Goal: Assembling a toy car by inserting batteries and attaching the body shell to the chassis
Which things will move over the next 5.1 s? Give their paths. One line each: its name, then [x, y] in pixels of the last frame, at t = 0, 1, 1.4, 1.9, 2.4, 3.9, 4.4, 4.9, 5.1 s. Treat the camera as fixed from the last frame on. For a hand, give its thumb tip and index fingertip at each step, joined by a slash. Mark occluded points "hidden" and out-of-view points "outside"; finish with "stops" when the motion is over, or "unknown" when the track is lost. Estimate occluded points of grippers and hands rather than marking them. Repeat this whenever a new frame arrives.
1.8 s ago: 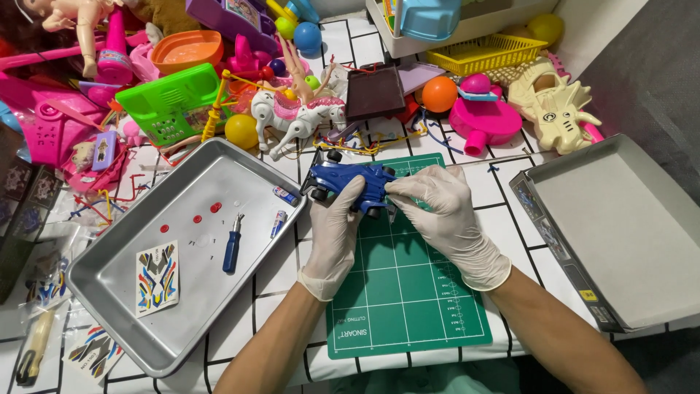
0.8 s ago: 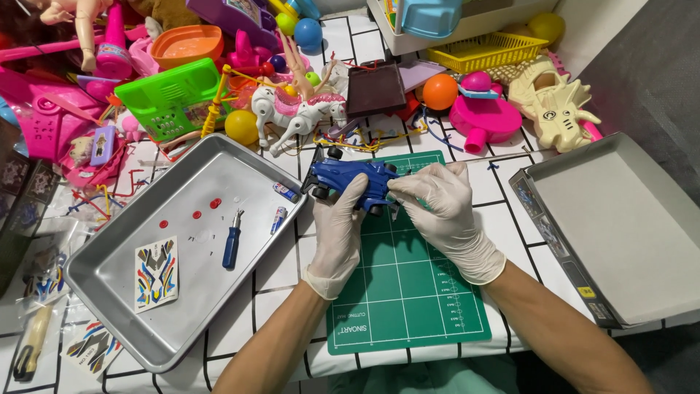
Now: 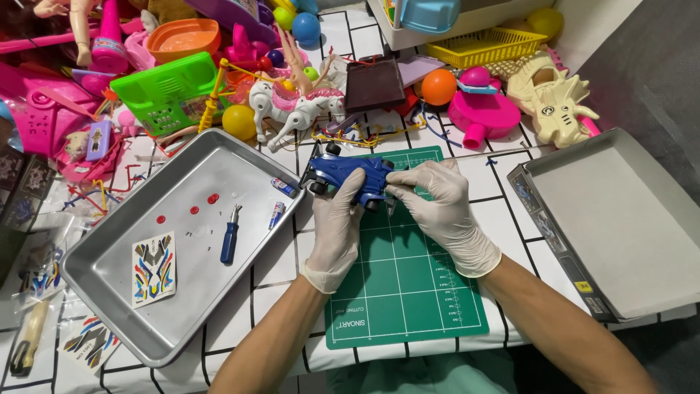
left hand: [369, 165]/[345, 161] [370, 171]/[347, 164] [373, 175]/[355, 161] [381, 179]/[360, 160] [378, 176]/[359, 161] [388, 182]/[362, 156] [388, 179]/[362, 154] [387, 177]/[365, 156] [384, 179]/[363, 160]
right hand: [390, 179]/[388, 180] [391, 180]/[386, 182] [396, 179]/[388, 187] [398, 172]/[393, 179] [398, 175]/[398, 177] [400, 174]/[396, 169] [398, 173]/[395, 169] [395, 171]/[410, 159] [392, 172]/[413, 150]

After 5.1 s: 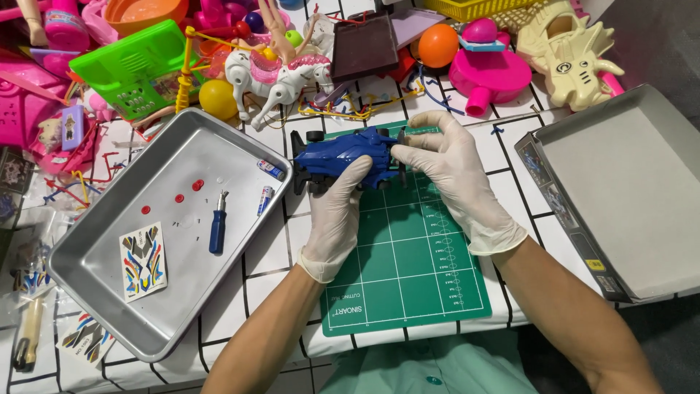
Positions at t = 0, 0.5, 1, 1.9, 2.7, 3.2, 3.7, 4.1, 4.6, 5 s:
blue toy car: [346, 155] [347, 155] [349, 155] [383, 174] [386, 187] [390, 192] stops
small red roller: [199, 184] [199, 184] [199, 184] [199, 184] [199, 184] [199, 184] [199, 184] [203, 186] [315, 167] [400, 160]
small red roller: [196, 187] [196, 187] [196, 187] [196, 187] [196, 187] [196, 187] [196, 187] [199, 189] [313, 168] [400, 162]
left hand: [374, 160]/[351, 139] [375, 158]/[352, 135] [378, 157]/[356, 137] [397, 180]/[344, 137] [396, 193]/[353, 148] [362, 156]/[346, 140] [187, 183]/[197, 169] [199, 190]/[202, 179] [309, 171]/[312, 154] [397, 166]/[399, 164]
right hand: [384, 150]/[408, 124] [386, 158]/[400, 126] [385, 165]/[399, 129] [406, 147]/[403, 127] [402, 187]/[401, 152] [402, 159]/[408, 141] [416, 139]/[421, 128] [420, 137]/[421, 128] [421, 146]/[413, 132] [404, 169]/[397, 142]

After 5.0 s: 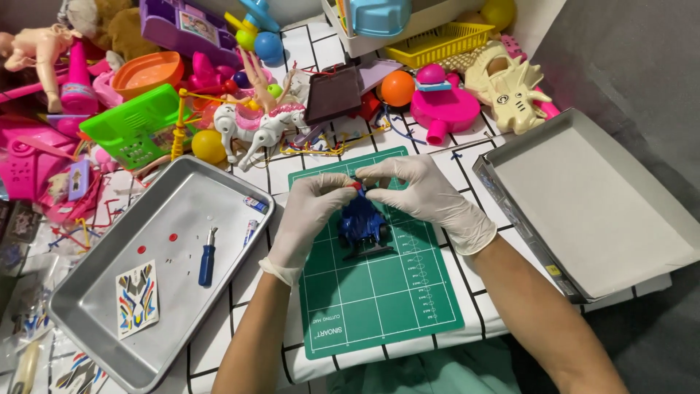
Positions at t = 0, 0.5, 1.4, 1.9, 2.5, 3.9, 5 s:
small red roller: [358, 186] [349, 197] [361, 170] [362, 171] [362, 171] [365, 172] hidden
small red roller: [355, 187] [343, 197] hidden hidden hidden hidden [325, 184]
left hand: [358, 192]/[360, 190] [359, 201]/[358, 198] [326, 185]/[330, 174] [346, 200]/[349, 196] [350, 204]/[353, 201] [348, 197]/[356, 191] [343, 191]/[340, 175]
right hand: [364, 194]/[353, 171] [353, 197]/[350, 193] [364, 177]/[358, 161] [367, 177]/[359, 162] [367, 178]/[359, 164] [371, 169]/[360, 158] [343, 189]/[339, 186]

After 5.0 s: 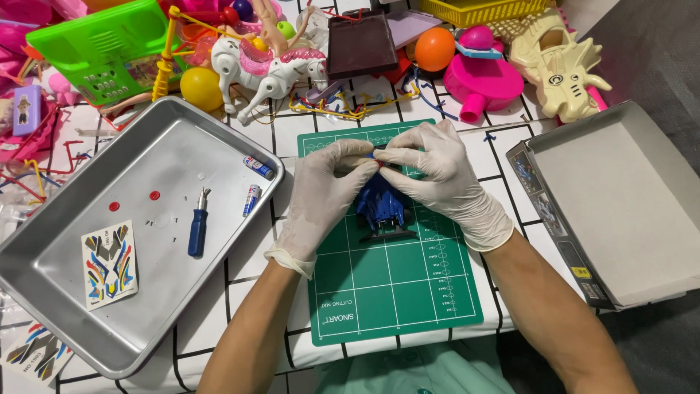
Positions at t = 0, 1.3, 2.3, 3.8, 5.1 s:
small red roller: [372, 156] [343, 152] [343, 151] [344, 154] [343, 158]
left hand: [378, 165]/[375, 145] [323, 163]/[321, 126] [324, 166]/[320, 127] [332, 161]/[325, 133] [334, 158]/[323, 136]
right hand: [378, 163]/[376, 159] [347, 154]/[334, 144] [349, 154]/[336, 145] [350, 155]/[337, 150] [346, 164]/[332, 156]

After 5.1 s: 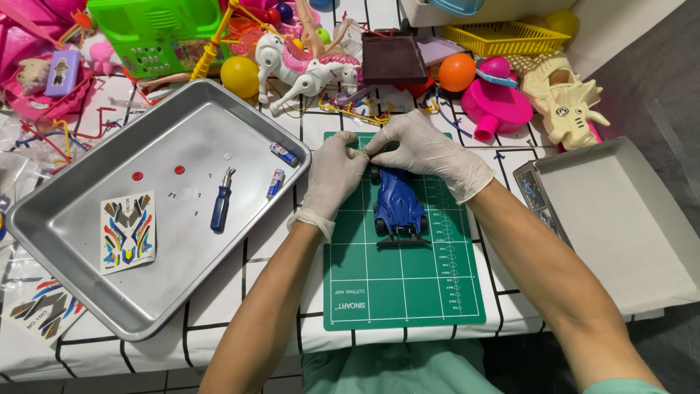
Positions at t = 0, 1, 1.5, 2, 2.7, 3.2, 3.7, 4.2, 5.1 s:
left hand: [360, 156]/[351, 136] [376, 161]/[363, 143] [375, 161]/[360, 142] [375, 158]/[361, 140] [371, 161]/[360, 140] [365, 154]/[359, 139] [385, 135]/[390, 123] [187, 169]/[188, 161] [143, 180]/[141, 169]
right hand: [370, 163]/[359, 154] [374, 162]/[366, 155] [376, 161]/[367, 155] [381, 157]/[366, 152] [397, 159]/[382, 149] [441, 140]/[433, 125] [439, 157]/[431, 146] [439, 160]/[433, 151] [443, 160]/[440, 143]

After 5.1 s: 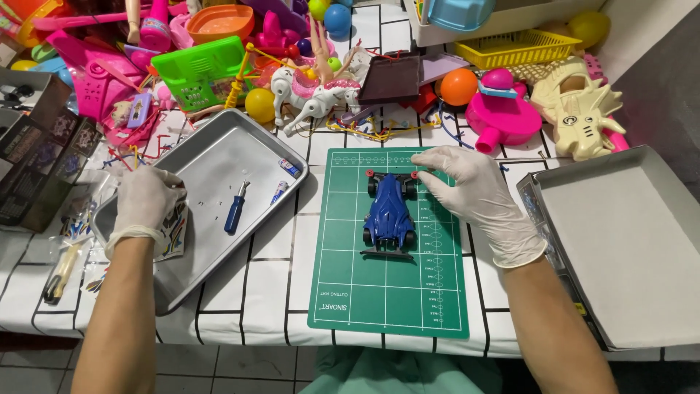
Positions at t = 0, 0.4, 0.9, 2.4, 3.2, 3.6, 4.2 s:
small red roller: hidden hidden hidden [361, 208] [364, 216] [373, 236] [362, 258]
small red roller: [175, 186] [245, 199] [386, 225] [407, 255] [406, 255] hidden hidden
left hand: [181, 191]/[181, 183] [174, 189]/[183, 183] [389, 226]/[383, 202] [363, 213]/[366, 199] [370, 224]/[374, 206] [385, 243]/[386, 226] [379, 268]/[380, 247]
right hand: [419, 174]/[414, 159] [419, 176]/[416, 157] [412, 221]/[399, 209] [410, 256]/[405, 249] [412, 257]/[409, 242] [387, 238]/[382, 233] [372, 251]/[359, 252]

